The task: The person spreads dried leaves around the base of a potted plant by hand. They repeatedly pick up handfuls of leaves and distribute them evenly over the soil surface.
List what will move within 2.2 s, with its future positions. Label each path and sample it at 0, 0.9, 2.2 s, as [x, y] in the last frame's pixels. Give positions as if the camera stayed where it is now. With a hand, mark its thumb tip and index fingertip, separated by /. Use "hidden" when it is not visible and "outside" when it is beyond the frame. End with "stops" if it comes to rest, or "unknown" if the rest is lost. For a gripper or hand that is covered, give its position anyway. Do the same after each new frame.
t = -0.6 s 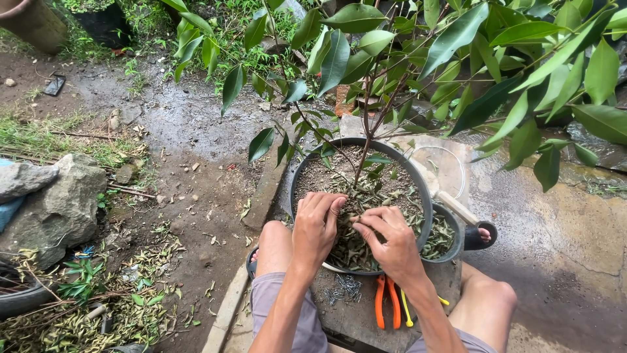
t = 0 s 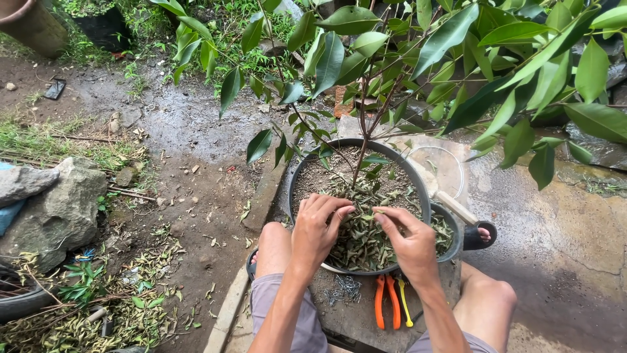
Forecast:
handful of dried leaves: [441, 235] [442, 229] [393, 223]
left hand: [350, 209]/[350, 208] [354, 208]/[353, 204] [349, 202]/[350, 188]
right hand: [380, 219]/[375, 214] [430, 237]/[426, 228] [383, 233]/[378, 213]

